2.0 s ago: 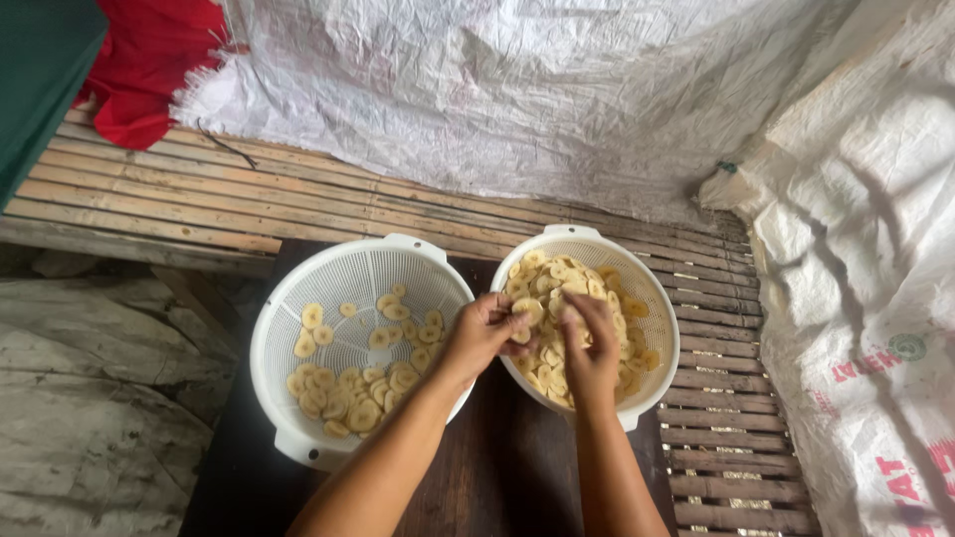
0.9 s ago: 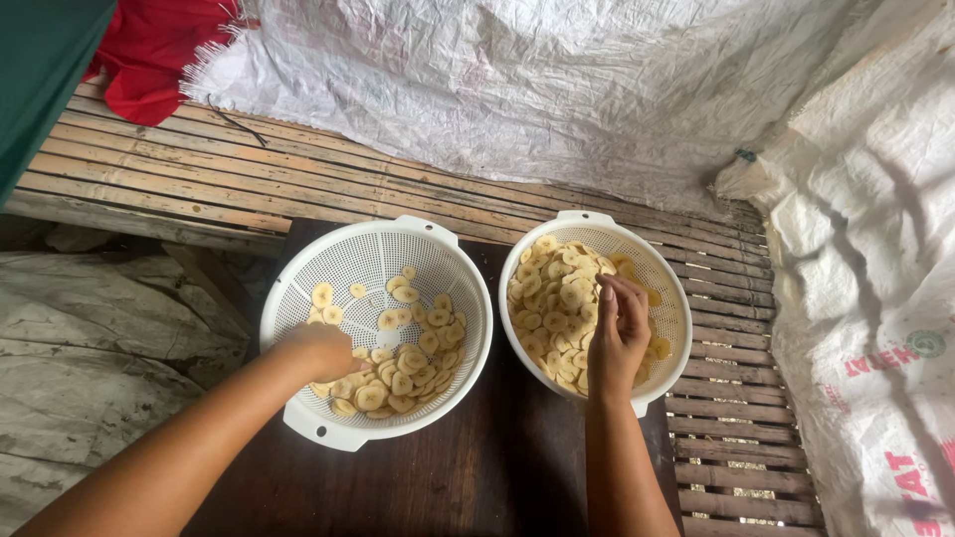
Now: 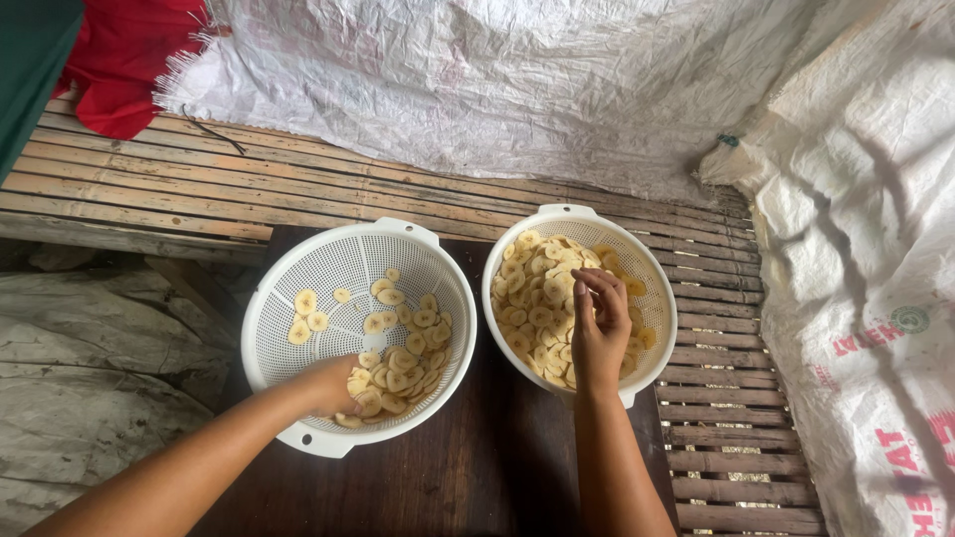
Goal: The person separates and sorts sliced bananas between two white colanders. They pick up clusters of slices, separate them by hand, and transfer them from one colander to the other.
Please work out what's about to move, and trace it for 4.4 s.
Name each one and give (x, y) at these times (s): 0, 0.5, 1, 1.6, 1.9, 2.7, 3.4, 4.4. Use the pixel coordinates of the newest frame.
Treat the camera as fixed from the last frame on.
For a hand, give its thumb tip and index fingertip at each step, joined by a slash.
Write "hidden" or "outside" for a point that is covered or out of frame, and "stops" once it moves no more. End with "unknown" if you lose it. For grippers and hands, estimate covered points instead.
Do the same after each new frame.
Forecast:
handful of banana slices: (363, 383) (372, 301) (473, 285) (488, 289) (483, 285) (492, 294) (474, 290) (476, 289)
left hand: (363, 411)/(363, 371) (369, 312)/(377, 302) (466, 297)/(471, 280) (487, 276)/(495, 271) (482, 277)/(492, 268) (494, 290)/(500, 280) (476, 279)/(482, 274) (481, 281)/(480, 271)
right hand: (577, 285)/(571, 276) (574, 284)/(568, 276) (489, 305)/(496, 260) (515, 282)/(506, 270) (582, 266)/(580, 248) (555, 268)/(554, 250) (491, 307)/(496, 279) (543, 270)/(547, 255)

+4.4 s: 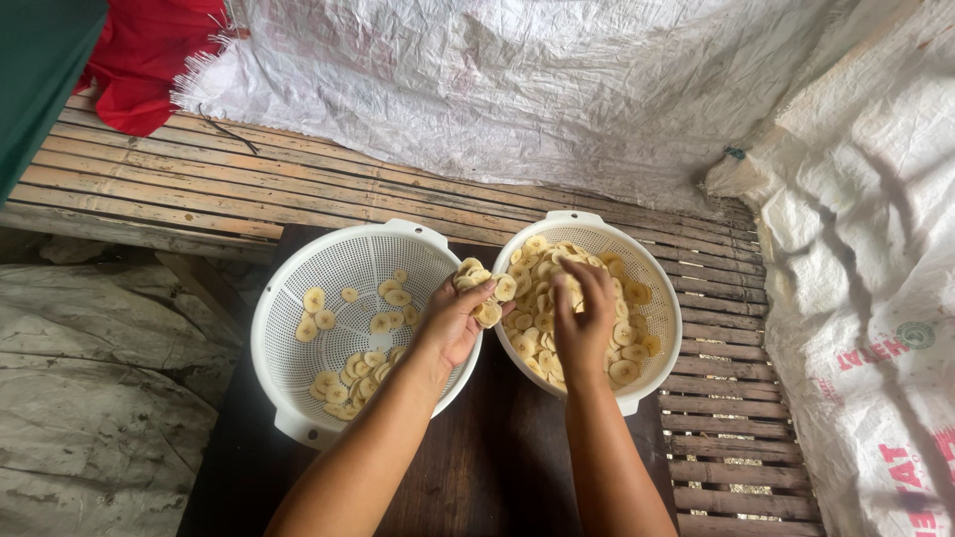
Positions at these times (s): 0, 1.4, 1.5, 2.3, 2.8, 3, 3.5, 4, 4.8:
handful of banana slices: (485, 291) (486, 299) (486, 298) (477, 282) (470, 276) (469, 271) (482, 277) stops
left hand: (491, 283)/(489, 272) (481, 276)/(495, 278) (479, 276)/(495, 277) (468, 270)/(488, 273) (453, 260)/(474, 255) (459, 260)/(476, 254) (496, 283)/(487, 268) (507, 290)/(502, 275) (471, 272)/(492, 257)
right hand: (554, 274)/(559, 259) (508, 303)/(509, 293) (519, 297)/(519, 288) (489, 319)/(490, 299) (501, 301)/(506, 280) (500, 298)/(502, 284) (558, 271)/(549, 262) (531, 290)/(527, 271) (583, 274)/(586, 255)

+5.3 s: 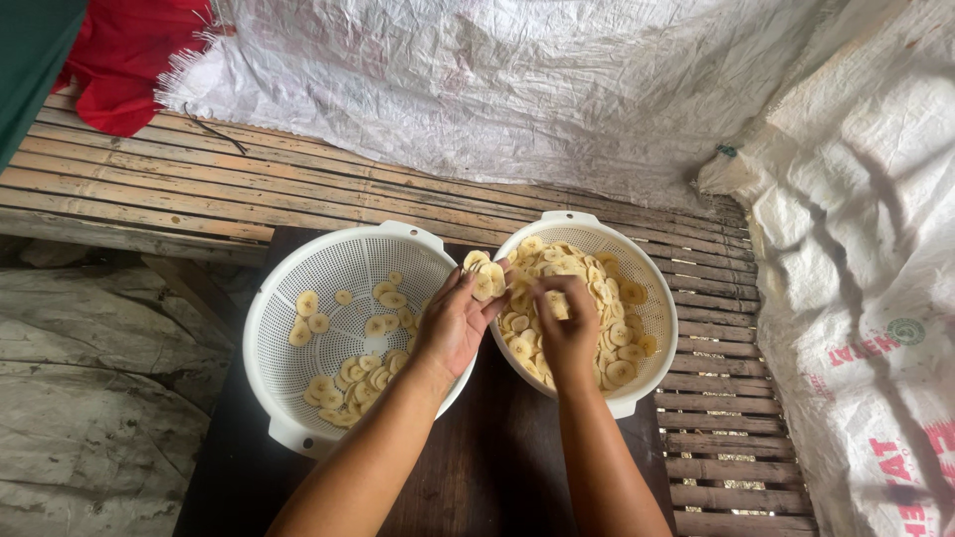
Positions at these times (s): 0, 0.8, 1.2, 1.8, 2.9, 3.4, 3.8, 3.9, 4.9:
handful of banana slices: (485, 277) (492, 281) (493, 278) (491, 286) (490, 284) (497, 298) (494, 296) (492, 294) (513, 302)
left hand: (468, 273)/(491, 262) (475, 276)/(500, 267) (475, 276)/(494, 267) (484, 282)/(499, 275) (495, 286)/(496, 282) (506, 298)/(512, 281) (483, 277)/(510, 274) (474, 275)/(507, 275) (508, 310)/(492, 256)
right hand: (538, 289)/(540, 283) (559, 279)/(562, 263) (526, 293)/(525, 277) (556, 282)/(554, 262) (557, 280)/(558, 267) (518, 297)/(522, 269) (576, 277)/(578, 259) (545, 288)/(554, 266) (572, 275)/(573, 258)

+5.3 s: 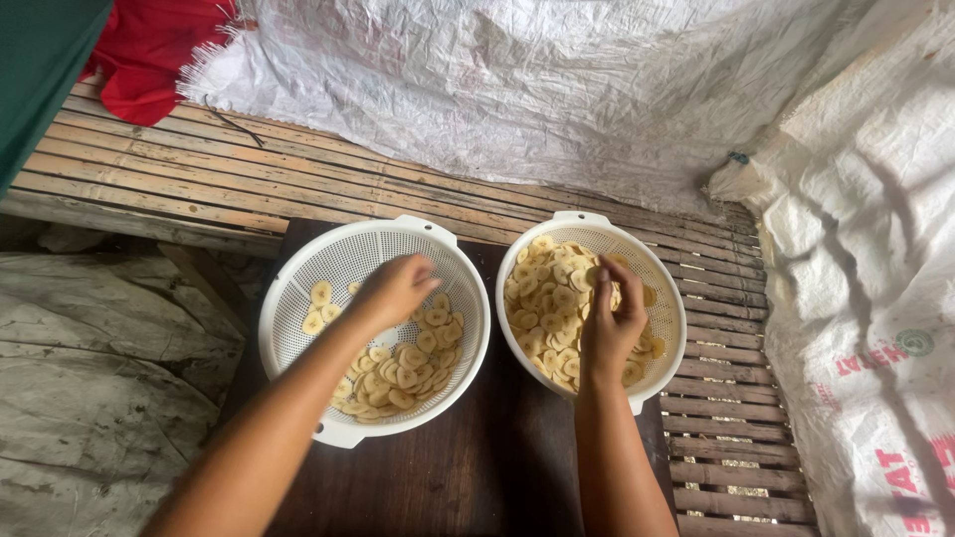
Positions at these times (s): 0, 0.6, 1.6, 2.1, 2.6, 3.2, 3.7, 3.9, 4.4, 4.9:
handful of banana slices: hidden (409, 381) (512, 293) (501, 283) (504, 281) (509, 284) (507, 284) (510, 288) (505, 293) (507, 285)
left hand: (439, 283)/(433, 271) (416, 388)/(421, 368) (506, 291)/(520, 274) (502, 286)/(512, 264) (484, 289)/(508, 261) (495, 290)/(513, 265) (486, 281)/(509, 261) (489, 283)/(513, 263) (491, 280)/(513, 264) (496, 292)/(511, 263)
right hand: (598, 271)/(597, 259) (601, 274)/(604, 256) (536, 289)/(534, 273) (508, 304)/(512, 271) (556, 286)/(565, 266) (542, 289)/(547, 264) (578, 281)/(578, 269) (527, 293)/(535, 270) (511, 301)/(514, 272) (508, 305)/(517, 267)

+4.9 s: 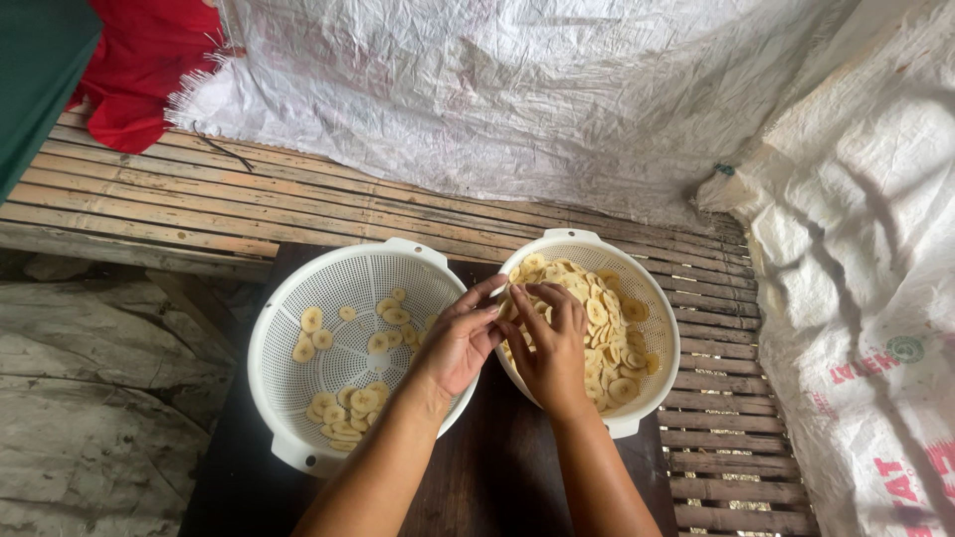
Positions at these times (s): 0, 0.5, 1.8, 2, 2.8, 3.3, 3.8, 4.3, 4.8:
handful of banana slices: (503, 301) (509, 294) (510, 292) (517, 296) (516, 300) (522, 303) (524, 309) hidden hidden
handful of banana slices: hidden hidden hidden hidden hidden hidden hidden (388, 415) (406, 439)
left hand: (492, 308)/(507, 279) (494, 305)/(504, 270) (500, 305)/(506, 271) (511, 318)/(514, 274) (505, 305)/(515, 294) (510, 306)/(524, 293) (514, 313)/(516, 306) (415, 400)/(391, 376) (446, 423)/(433, 416)
right hand: (505, 323)/(513, 284) (543, 306)/(545, 289) (569, 293)/(578, 274) (514, 307)/(529, 277) (545, 296)/(539, 295) (537, 301)/(533, 300) (535, 304)/(537, 290) (597, 285)/(591, 276) (596, 284)/(592, 274)

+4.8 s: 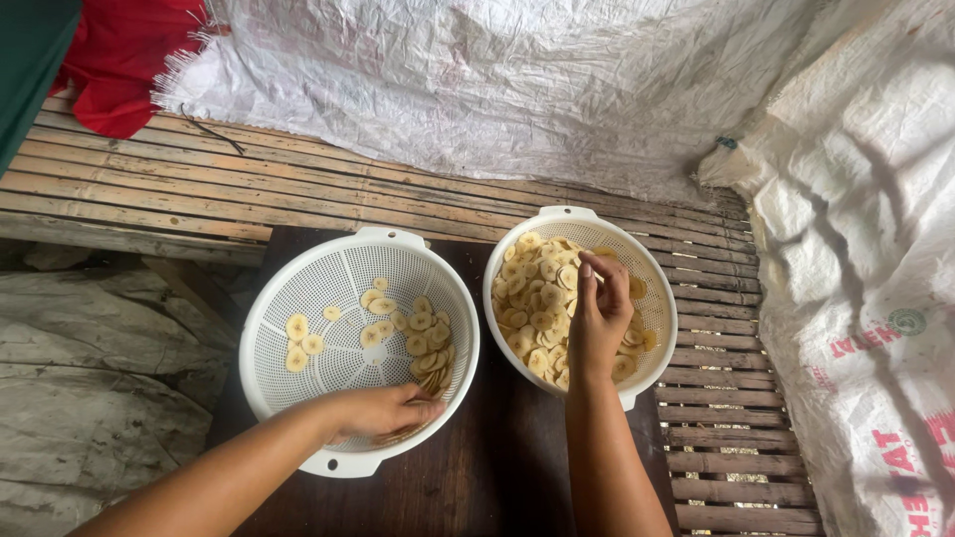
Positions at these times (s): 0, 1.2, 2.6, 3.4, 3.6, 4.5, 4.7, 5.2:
handful of banana slices: (400, 427) (483, 284) (517, 305) (495, 289) (485, 281) (471, 278) (464, 272) (474, 274)
left hand: (439, 409)/(427, 404) (474, 268)/(495, 269) (518, 301)/(532, 291) (487, 282)/(505, 273) (481, 274)/(495, 265) (484, 276)/(478, 260) (480, 272)/(476, 257) (470, 273)/(478, 252)
right hand: (584, 268)/(579, 257) (492, 308)/(497, 276) (532, 281)/(528, 275) (567, 272)/(572, 252) (504, 301)/(503, 277) (554, 274)/(554, 260) (499, 312)/(495, 284) (505, 296)/(509, 274)

